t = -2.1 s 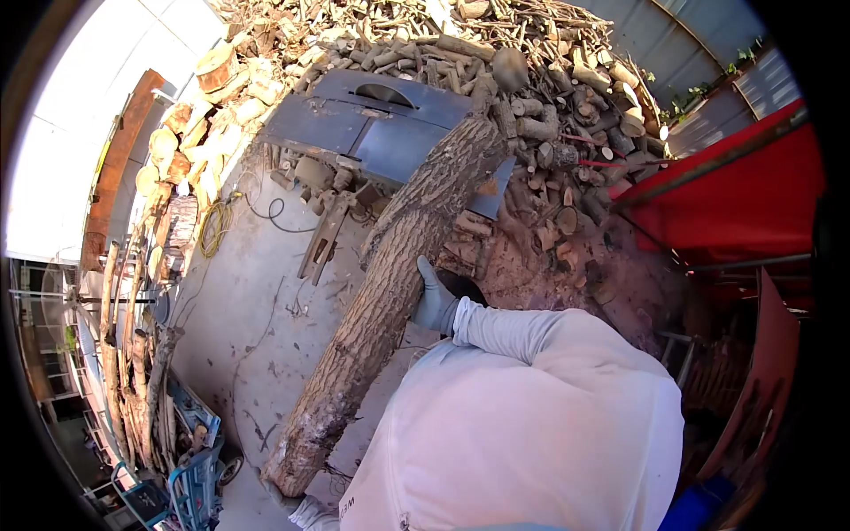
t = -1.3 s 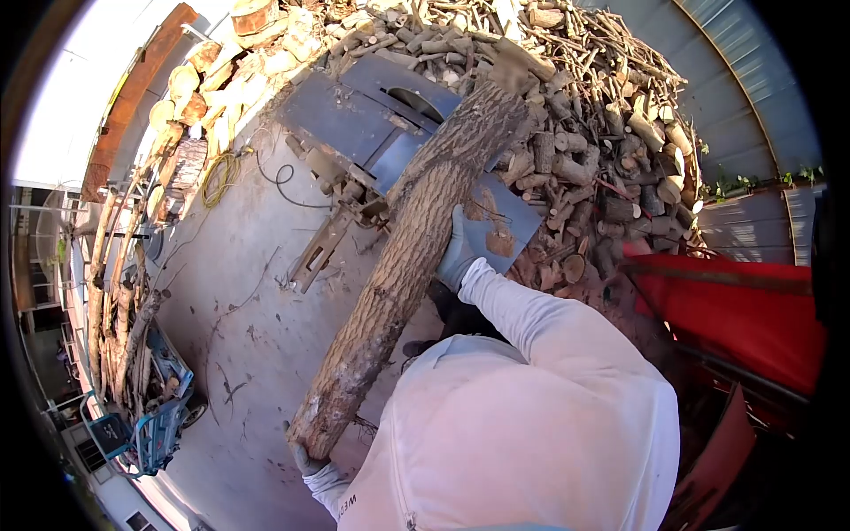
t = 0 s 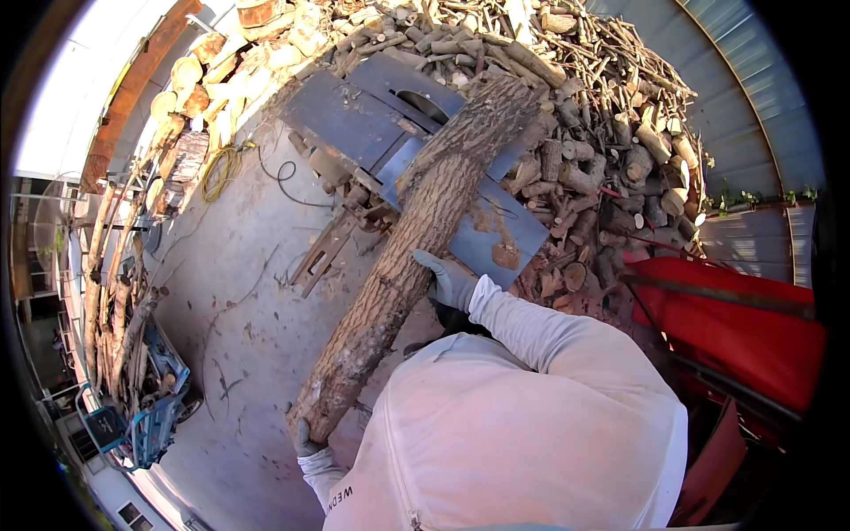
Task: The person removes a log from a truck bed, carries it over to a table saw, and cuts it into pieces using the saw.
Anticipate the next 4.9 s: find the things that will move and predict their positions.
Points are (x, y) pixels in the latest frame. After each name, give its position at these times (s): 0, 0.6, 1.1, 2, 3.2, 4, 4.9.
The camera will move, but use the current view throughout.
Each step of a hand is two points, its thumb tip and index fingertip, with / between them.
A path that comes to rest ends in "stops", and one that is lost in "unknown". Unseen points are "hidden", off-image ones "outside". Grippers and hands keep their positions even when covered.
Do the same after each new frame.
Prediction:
long thick log with rough bark: (412, 248) (408, 238) (401, 229) (384, 221) (371, 210) (421, 254) (402, 229)
left hand: (301, 423)/(291, 400) (294, 416)/(291, 396) (289, 413)/(282, 394) (273, 401)/(272, 382) (265, 390)/(258, 369) (295, 423)/(288, 401) (230, 394)/(244, 370)
right hand: (415, 254)/(405, 250) (405, 252)/(395, 246) (399, 245)/(387, 240) (381, 231)/(373, 225) (369, 212)/(361, 210) (419, 261)/(407, 260) (407, 231)/(379, 229)

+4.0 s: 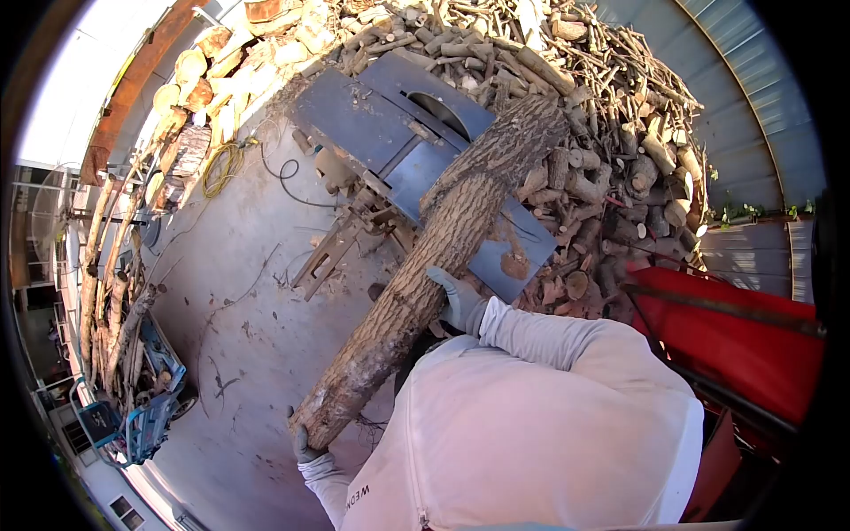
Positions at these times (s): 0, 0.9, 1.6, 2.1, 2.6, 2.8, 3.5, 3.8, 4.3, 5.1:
long thick log with rough bark: (432, 262) (413, 235) (398, 216) (396, 215) (396, 212) (393, 208) (392, 207) (391, 206) stops
left hand: (298, 430)/(289, 407) (231, 400)/(246, 375) (221, 332)/(243, 324) (224, 325)/(248, 319) (226, 316)/(250, 313) (222, 305)/(247, 303) (225, 303)/(249, 302) (225, 300)/(248, 300) (225, 296)/(247, 297) (226, 292)/(247, 294)
right hand: (431, 269)/(418, 268) (421, 240)/(391, 236) (372, 226)/(372, 227) (365, 226)/(364, 230) (358, 221)/(358, 232) (353, 216)/(355, 228) (347, 212)/(355, 229) (344, 208)/(351, 224) stops

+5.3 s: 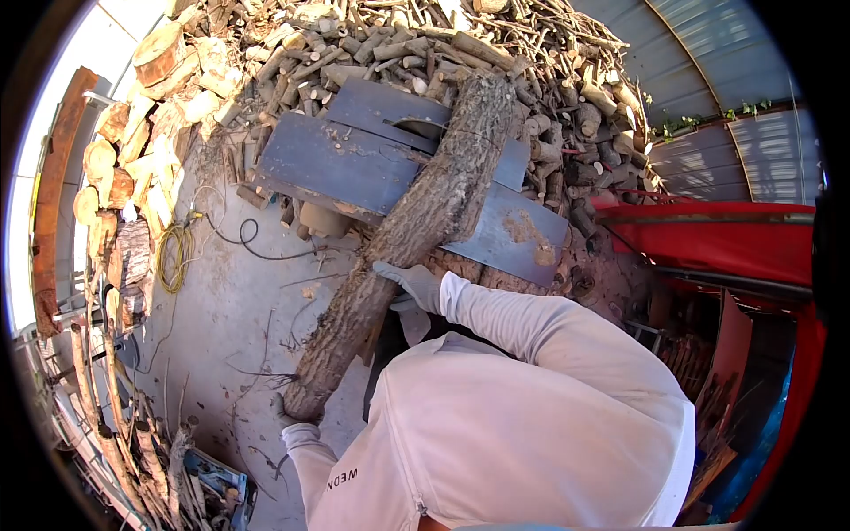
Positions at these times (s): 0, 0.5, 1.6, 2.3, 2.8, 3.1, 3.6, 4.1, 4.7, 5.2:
long thick log with rough bark: (405, 239) (415, 247) (435, 259) (422, 247) (419, 245) (417, 243) (414, 242) (409, 241) stops
left hand: (275, 395)/(294, 385) (283, 404)/(303, 390) (310, 457)/(310, 432) (288, 416)/(304, 398) (286, 404)/(304, 387) (285, 402)/(303, 387) (282, 399)/(301, 386) stops
right hand: (377, 266)/(382, 277) (394, 271)/(391, 279) (443, 285)/(424, 285) (409, 274)/(404, 273) (400, 271)/(398, 267) (396, 269)/(395, 271) (391, 267)/(392, 273) (386, 266)/(387, 273) (381, 264)/(387, 275) (376, 261)/(383, 276)

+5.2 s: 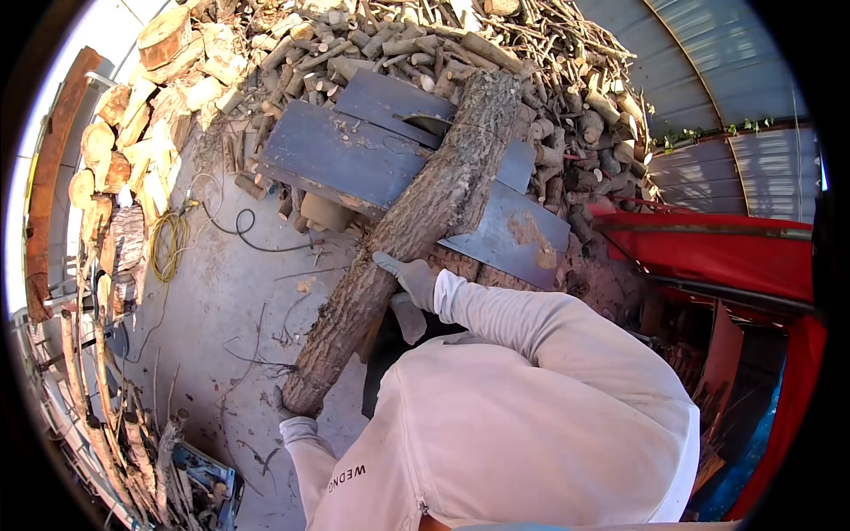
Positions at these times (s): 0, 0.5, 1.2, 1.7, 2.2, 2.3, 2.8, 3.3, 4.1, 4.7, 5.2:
long thick log with rough bark: (405, 234) (402, 233) (401, 233) (400, 236) (401, 237) (406, 237) (421, 285) (499, 238) (471, 249) (472, 247) (467, 232)
left hand: (273, 387)/(293, 377) (273, 384)/(294, 376) (273, 383)/(295, 376) (277, 383)/(298, 379) (274, 382)/(296, 376) (278, 387)/(299, 378) (307, 429)/(304, 406) (372, 386)/(347, 356) (372, 387)/(385, 365) (407, 394)/(387, 369) (418, 379)/(403, 352)
right hand: (377, 255)/(383, 271) (371, 255)/(379, 266) (371, 279)/(376, 251) (394, 298)/(366, 249) (383, 292)/(376, 255) (377, 271)/(381, 259) (455, 275)/(422, 267) (554, 209)/(513, 196) (493, 233)/(483, 232) (452, 315)/(441, 300) (443, 303)/(435, 290)

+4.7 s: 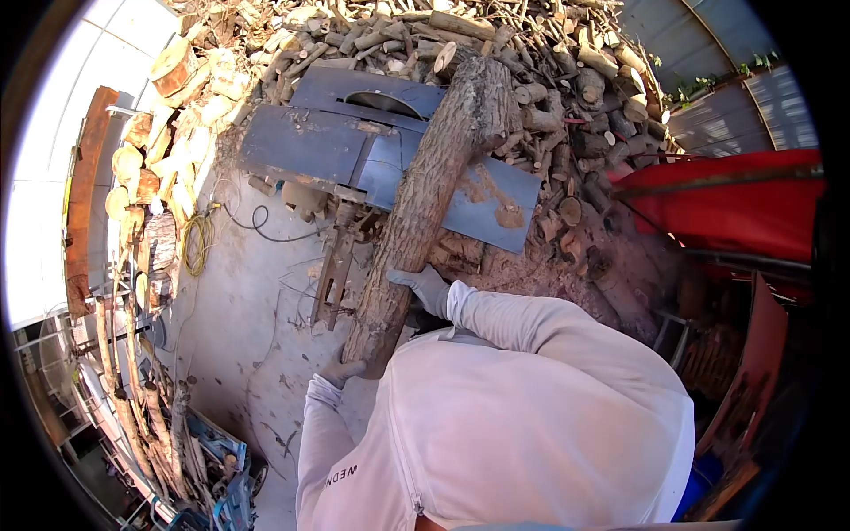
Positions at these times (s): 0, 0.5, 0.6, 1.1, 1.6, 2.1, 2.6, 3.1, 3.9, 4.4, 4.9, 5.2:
long thick log with rough bark: (422, 210) (418, 196) (413, 195) (403, 194) (397, 194) (392, 194) (382, 192) (374, 189) (361, 184) (352, 183) (350, 180) (402, 191)
left hand: (361, 360)/(353, 337) (372, 346)/(365, 320) (368, 346)/(363, 320) (362, 342)/(358, 318) (357, 341)/(354, 315) (354, 338)/(349, 315) (348, 336)/(344, 315) (341, 333)/(339, 311) (328, 327)/(327, 309) (320, 324)/(319, 306) (319, 331)/(315, 293) (357, 350)/(342, 310)
right hand: (391, 276)/(389, 264) (384, 264)/(388, 256) (381, 265)/(386, 257) (372, 266)/(375, 259) (366, 264)/(371, 258) unknown

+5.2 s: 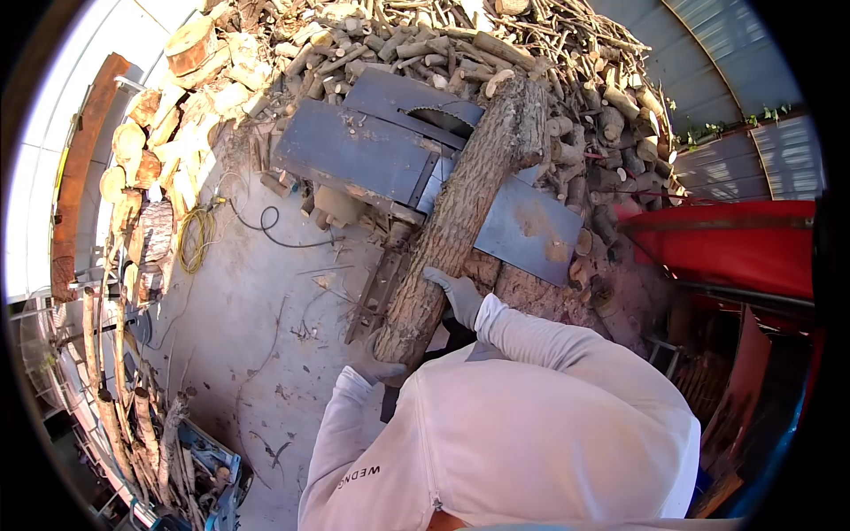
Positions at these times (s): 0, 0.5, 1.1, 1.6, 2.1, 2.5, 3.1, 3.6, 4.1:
long thick log with rough bark: (461, 215) (475, 229) (484, 234) (493, 235) (502, 242) (498, 259) (496, 248) (489, 233) (487, 231)
left hand: (400, 373)/(380, 330) (434, 380)/(399, 339) (436, 394)/(423, 348) (443, 398)/(411, 353) (446, 402)/(431, 361) (444, 403)/(412, 378) (435, 394)/(412, 370) (424, 388)/(409, 368) (420, 384)/(410, 361)
right hand: (428, 270)/(426, 275) (463, 276)/(441, 276) (476, 281)/(455, 276) (483, 279)/(472, 275) (500, 281)/(476, 275) (483, 284)/(481, 276) (492, 284)/(474, 280) (476, 282)/(462, 282) (471, 281)/(461, 283)

